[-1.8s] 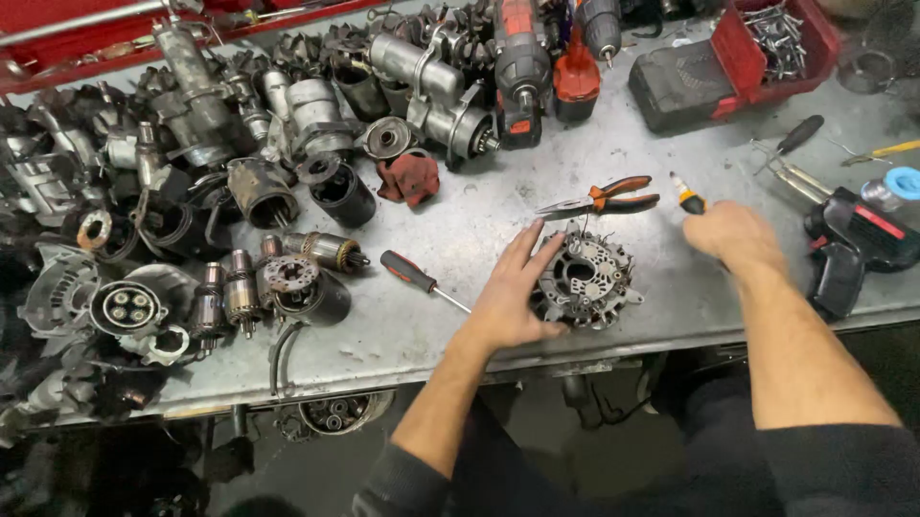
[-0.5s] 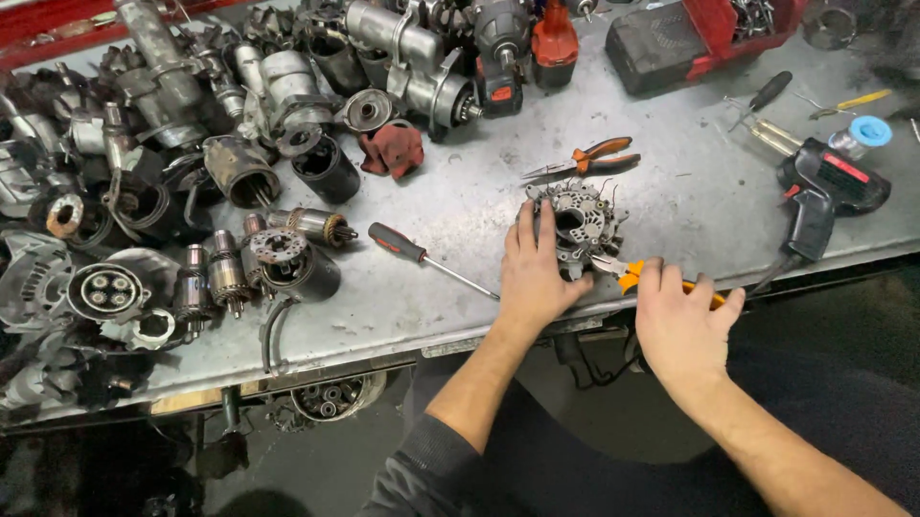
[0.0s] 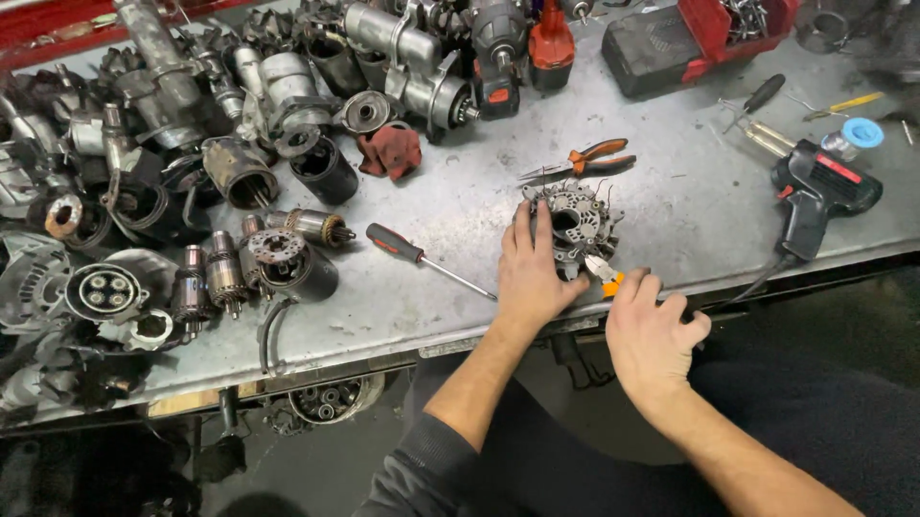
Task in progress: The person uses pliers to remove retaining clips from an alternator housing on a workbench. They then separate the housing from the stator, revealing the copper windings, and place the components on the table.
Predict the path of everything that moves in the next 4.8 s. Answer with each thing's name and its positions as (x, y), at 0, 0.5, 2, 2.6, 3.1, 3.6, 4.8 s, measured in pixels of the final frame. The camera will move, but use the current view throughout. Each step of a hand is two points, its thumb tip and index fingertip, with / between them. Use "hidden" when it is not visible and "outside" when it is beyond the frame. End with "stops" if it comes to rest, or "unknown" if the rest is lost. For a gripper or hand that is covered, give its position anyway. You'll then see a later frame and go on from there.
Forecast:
alternator housing with copper stator: (571, 225) (570, 228) (574, 238) (573, 235) (579, 240) stops
yellow-handled side cutters: (615, 284) (613, 287) (639, 287) (621, 285) (634, 284) (651, 282) (626, 276)
left hand: (585, 283)/(538, 202) (585, 283)/(538, 202) (576, 293)/(579, 236) (584, 294)/(582, 236) (585, 298)/(584, 241) (547, 297)/(568, 247) (554, 300)/(573, 249)
right hand: (642, 297)/(653, 272) (630, 319)/(632, 274) (659, 317)/(657, 261) (649, 300)/(653, 287) (645, 309)/(661, 287) (671, 299)/(666, 274) (651, 293)/(647, 273)

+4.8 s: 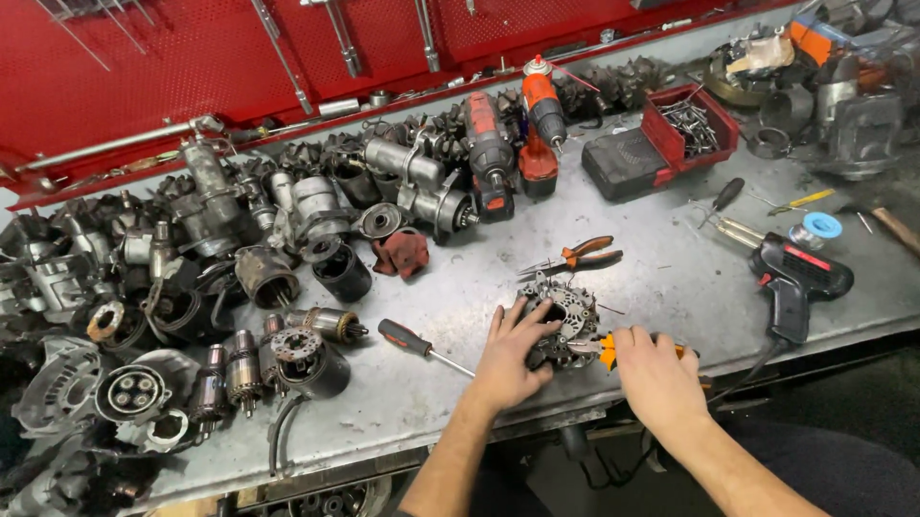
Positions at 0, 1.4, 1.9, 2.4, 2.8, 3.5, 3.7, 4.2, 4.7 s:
alternator housing with copper stator: (559, 322) (543, 320) (530, 316) stops
yellow-handled side cutters: (611, 349) (618, 311) (599, 326) (625, 327) (622, 329) (600, 324) (601, 323) (610, 324) (596, 325)
left hand: (547, 374)/(558, 326) (561, 360)/(532, 312) (561, 356)/(529, 316) (563, 329)/(545, 306) (564, 339)/(547, 308) (565, 337)/(555, 321) (562, 331)/(556, 321) (557, 345)/(551, 315) (558, 356)/(542, 312)
right hand: (635, 363)/(629, 345) (615, 325)/(630, 311) (622, 338)/(612, 319) (632, 343)/(641, 327) (628, 344)/(638, 330) (606, 344)/(619, 319) (608, 341)/(617, 320) (620, 344)/(628, 319) (574, 339)/(581, 327)

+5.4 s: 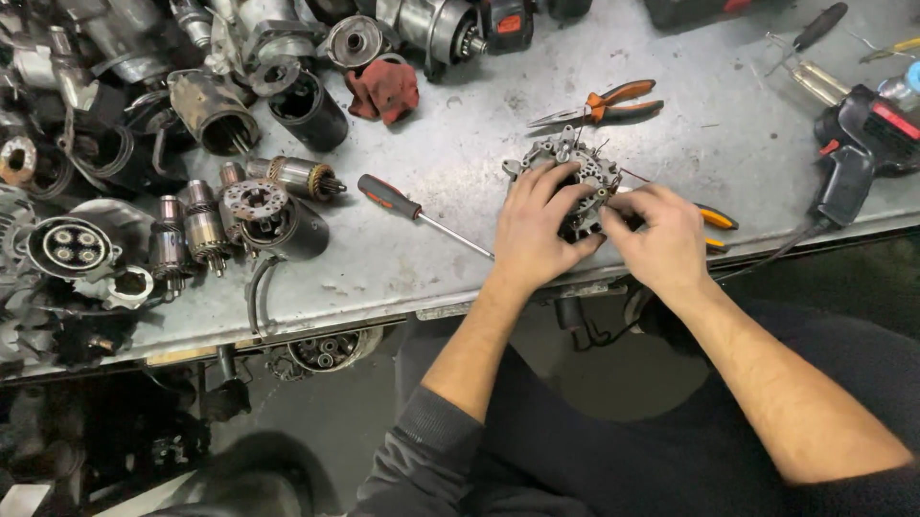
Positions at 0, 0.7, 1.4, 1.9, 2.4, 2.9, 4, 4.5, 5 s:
yellow-handled side cutters: (696, 220) (660, 205) (666, 221) (667, 207) (664, 209) (660, 213) (694, 193) (720, 245) (720, 245)
left hand: (594, 235)/(589, 186) (601, 236)/(592, 184) (602, 237)/(594, 188) (601, 237)/(594, 187) (603, 238)/(595, 187) (603, 239)/(594, 189) (602, 235)/(586, 194) (526, 180)/(511, 196) (457, 200)/(500, 164)
right hand: (607, 213)/(614, 202) (657, 237)/(674, 187) (670, 241)/(687, 209) (691, 218)/(688, 200) (690, 223)/(687, 201) (689, 229)/(688, 208) (695, 218)/(722, 191) (624, 185)/(620, 182) (653, 198)/(662, 134)

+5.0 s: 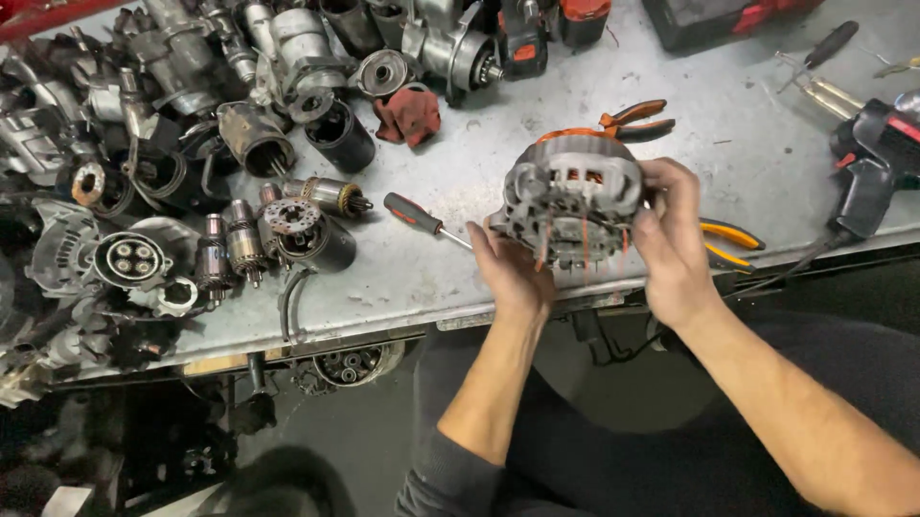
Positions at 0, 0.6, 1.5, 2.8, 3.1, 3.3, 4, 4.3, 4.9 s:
alternator housing with copper stator: (572, 198) (632, 349) (632, 334) (572, 307) (601, 314) (595, 307) (592, 304) (599, 299) (618, 320)
left hand: (469, 225)/(508, 193) (576, 449)/(572, 219) (655, 462)/(529, 310) (613, 373)/(497, 267) (645, 368)/(573, 295) (631, 359)/(573, 292) (628, 354)/(580, 283) (632, 352)/(575, 290) (637, 378)/(554, 297)
right hand: (640, 218)/(648, 163) (700, 335)/(721, 263) (669, 273)/(658, 217) (644, 284)/(604, 242) (582, 276)/(590, 243) (583, 273)/(593, 254) (569, 260)/(578, 248) (591, 268)/(586, 241) (620, 241)/(591, 246)

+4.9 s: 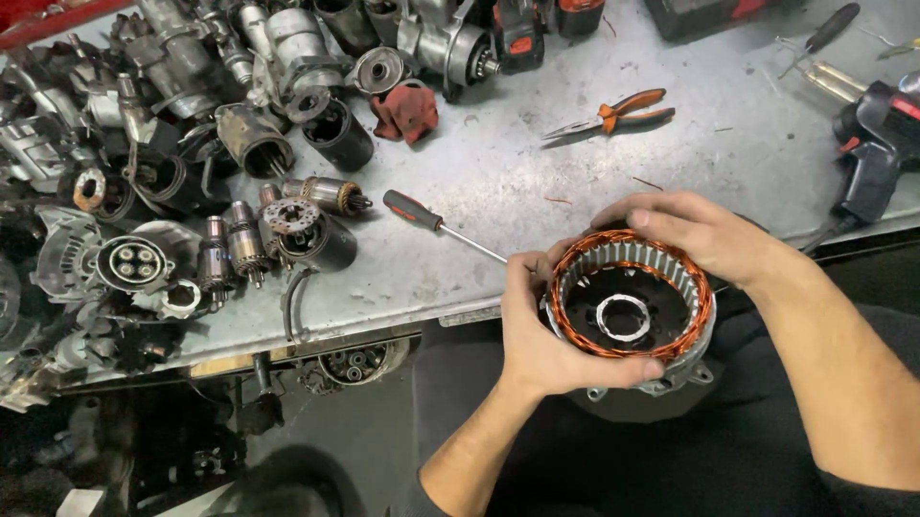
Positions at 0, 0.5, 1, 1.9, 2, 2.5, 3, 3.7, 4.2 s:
alternator housing with copper stator: (628, 304) (616, 291) (591, 265) (542, 223) (556, 227) (578, 226) stops
orange and black needle-nose pliers: (608, 119) (608, 119) (608, 119) (651, 181) (634, 223) (604, 230) (593, 226) (598, 225) (605, 224)
left hand: (648, 366)/(560, 282) (634, 338)/(548, 270) (620, 329)/(546, 239) (571, 273)/(505, 196) (575, 281)/(532, 190) (586, 275)/(587, 183) (585, 272)/(592, 181) (585, 266)/(595, 185) (585, 268)/(590, 188)
right hand: (631, 221)/(600, 227) (635, 247)/(599, 231) (611, 181)/(577, 189) (656, 209)/(656, 168) (638, 252)/(643, 216) (605, 265)/(615, 239) (590, 257)/(593, 243) (582, 248)/(590, 247) (589, 255)/(594, 254)

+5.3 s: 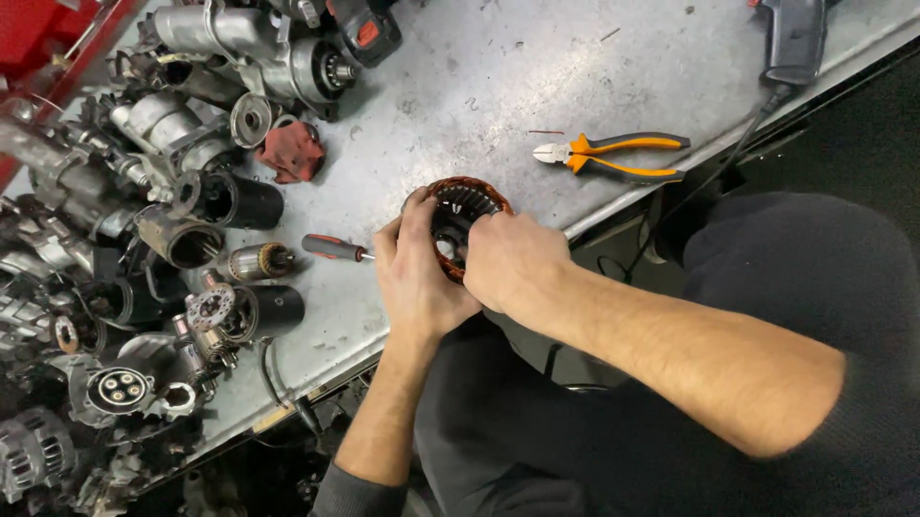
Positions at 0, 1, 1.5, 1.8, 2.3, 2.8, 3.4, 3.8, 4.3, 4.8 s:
alternator housing with copper stator: (463, 228) (464, 230) (459, 228) (457, 226) (462, 224) (464, 225) (454, 228) (426, 245) (408, 278) (464, 262)
orange and black needle-nose pliers: (469, 230) (479, 234) (474, 219) (470, 216) (465, 221) (464, 222) (495, 228) (558, 99) (549, 106) (551, 115)
left hand: (483, 265)/(430, 197) (487, 270)/(426, 200) (493, 283)/(422, 193) (498, 271)/(425, 192) (491, 258)/(426, 191) (494, 257)/(428, 188) (493, 278)/(421, 193) (473, 288)/(356, 226) (468, 346)/(333, 270) (393, 361)/(325, 254)
right hand: (481, 260)/(491, 255) (477, 257)/(507, 247) (511, 247)/(517, 218) (513, 248)/(518, 207) (504, 260)/(504, 208) (495, 270)/(503, 210) (535, 238)/(538, 222) (575, 122)/(594, 93) (561, 128)/(574, 86) (571, 193)/(555, 188)

